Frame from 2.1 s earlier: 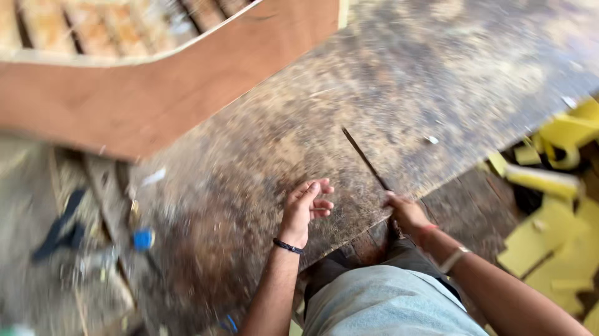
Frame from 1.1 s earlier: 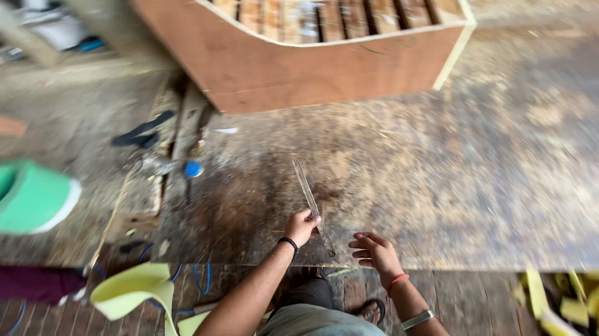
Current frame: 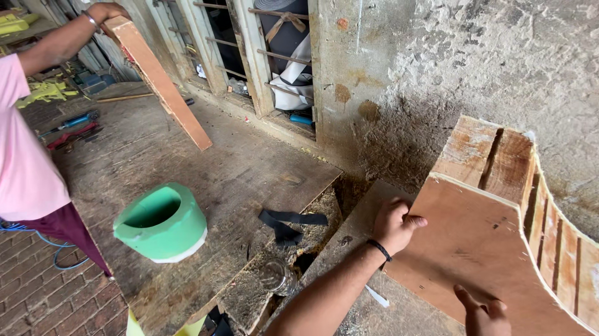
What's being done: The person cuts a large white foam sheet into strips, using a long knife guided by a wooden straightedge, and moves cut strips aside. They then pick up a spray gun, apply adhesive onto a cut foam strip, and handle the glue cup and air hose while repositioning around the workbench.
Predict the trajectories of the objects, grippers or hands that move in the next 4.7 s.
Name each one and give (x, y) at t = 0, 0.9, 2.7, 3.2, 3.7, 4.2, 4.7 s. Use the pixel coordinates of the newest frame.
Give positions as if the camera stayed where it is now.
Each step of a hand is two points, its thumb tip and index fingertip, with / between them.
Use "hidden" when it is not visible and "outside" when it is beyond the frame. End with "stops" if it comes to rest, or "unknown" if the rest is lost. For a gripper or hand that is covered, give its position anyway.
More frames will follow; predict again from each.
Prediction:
curved slatted wooden frame: (505, 243) (510, 271) stops
left hand: (430, 221)/(418, 212) outside unknown
right hand: (458, 287)/(487, 300) outside unknown

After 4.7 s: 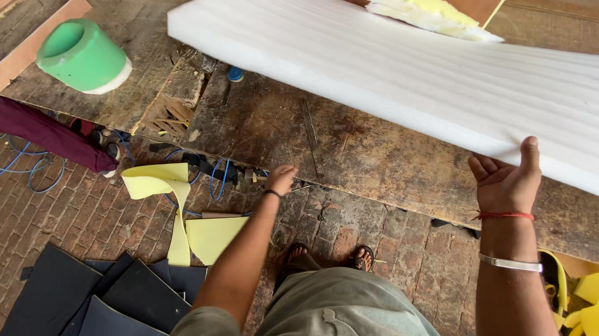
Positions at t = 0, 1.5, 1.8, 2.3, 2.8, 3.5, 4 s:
metal hacksaw-blade knife: (310, 137) (287, 219) (425, 87) (536, 88) (549, 63) (552, 74) (529, 105)
large white foam sheet: (421, 79) (473, 162) stops
long wooden straightedge: (552, 9) (552, 9) (552, 9) (552, 9) outside outside hidden
left hand: (296, 165)/(291, 162) (240, 212)/(242, 210) (370, 141)/(377, 135) (468, 89)/(473, 88) (455, 100)/(460, 90) (453, 101)/(459, 90) (467, 153)/(466, 141)
right hand: (535, 140)/(511, 138) (397, 201)/(386, 205) (445, 180)/(432, 182) (556, 130)/(550, 131) (510, 29)/(524, 3) outside unknown

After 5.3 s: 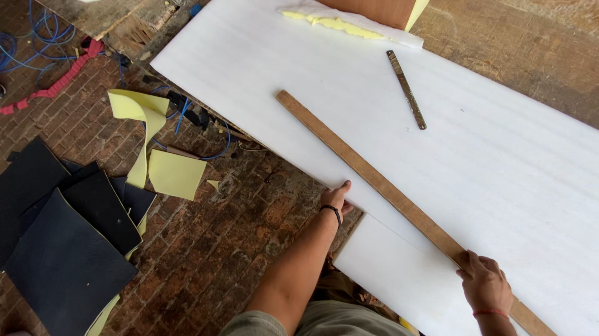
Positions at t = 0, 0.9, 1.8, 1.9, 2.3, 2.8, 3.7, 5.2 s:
large white foam sheet: (431, 159) (406, 146) (464, 167) (476, 194) stops
long wooden straightedge: (421, 222) (406, 206) (448, 240) (446, 249) (456, 279) (473, 289) (460, 322) (476, 313)
left hand: (348, 180)/(345, 185) (341, 205)/(334, 199) (363, 249)/(343, 245) (355, 248)/(323, 242) (397, 235)/(365, 215) (398, 242)/(368, 217) outside/(545, 289) (513, 320)/(540, 274)
right hand: (457, 269)/(466, 251) (431, 245)/(442, 227) (486, 285)/(495, 264) (487, 293)/(496, 272) (485, 313)/(493, 292) (486, 316)/(494, 294) outside outside

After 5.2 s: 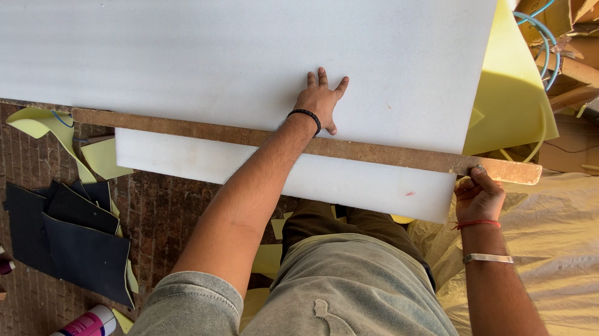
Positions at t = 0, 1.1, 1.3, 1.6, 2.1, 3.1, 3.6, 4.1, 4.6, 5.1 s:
metal hacksaw-blade knife: outside outside outside outside outside outside outside outside outside (226, 38)
long wooden straightedge: (314, 146) (321, 158) (323, 160) (314, 149) (285, 135) (287, 139) (282, 138) (278, 131) stops
left hand: (331, 136)/(346, 76) (330, 131)/(352, 81) (331, 130)/(352, 81) (324, 106)/(348, 73) (171, 111)/(145, 106) (177, 113)/(150, 117) (188, 107)/(151, 117) (186, 101)/(150, 118) (186, 102)/(147, 115) (203, 103)/(170, 115)
right hand: (476, 170)/(476, 173) (353, 163)/(355, 143) (353, 162)/(356, 142) (354, 155)/(356, 136) (328, 140)/(328, 119) (254, 125)/(254, 118) (244, 118)/(250, 113) outside (161, 23)/(172, 32) (271, 77)/(266, 78)

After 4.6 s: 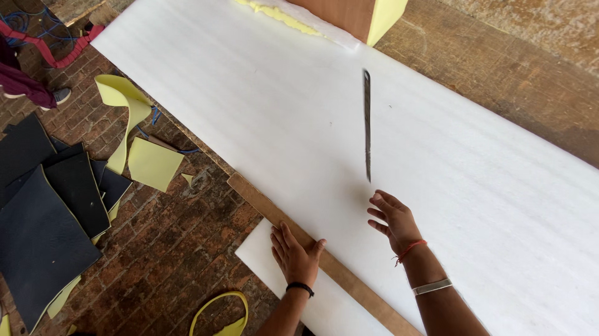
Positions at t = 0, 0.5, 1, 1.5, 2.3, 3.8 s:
metal hacksaw-blade knife: (367, 126) (431, 251) (404, 281) (347, 259) (363, 285) outside
left hand: (326, 241)/(279, 223) (341, 254)/(298, 236) (333, 250)/(292, 235) (341, 279)/(294, 237) (342, 278)/(294, 235) outside/(360, 300)
right hand: (376, 195)/(368, 195) (437, 295)/(427, 287) (421, 334)/(417, 331) (377, 291)/(372, 270) (390, 303)/(367, 285) outside

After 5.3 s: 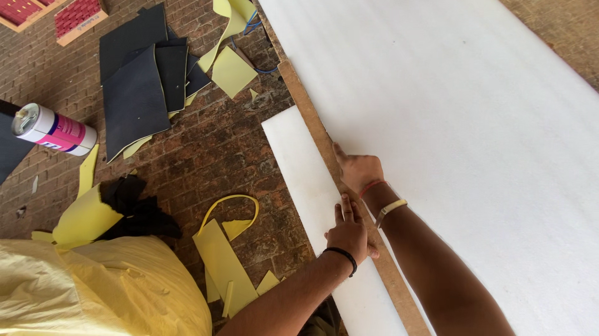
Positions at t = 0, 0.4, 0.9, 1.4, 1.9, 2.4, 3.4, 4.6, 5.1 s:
metal hacksaw-blade knife: (330, 140) (384, 248) outside outside outside outside (379, 257) (396, 238) (390, 220)
long wooden straightedge: (365, 219) (365, 219) (365, 219) (365, 219) (365, 219) (370, 248) (370, 276) (386, 264) (398, 267)
white foam strip: hidden hidden hidden hidden hidden hidden (357, 307) (344, 287) (350, 285)
left hand: (378, 256)/(351, 200) (373, 254)/(350, 199) (363, 248)/(349, 209) (355, 248)/(349, 209) (357, 250)/(345, 214) (371, 250)/(353, 214) (339, 228)/(329, 225) (336, 254)/(338, 247) (334, 253)/(338, 249)
right hand: (346, 166)/(337, 145) (403, 278)/(388, 247) outside outside outside outside (371, 314)/(393, 305) (370, 284)/(390, 282) (380, 267)/(403, 271)

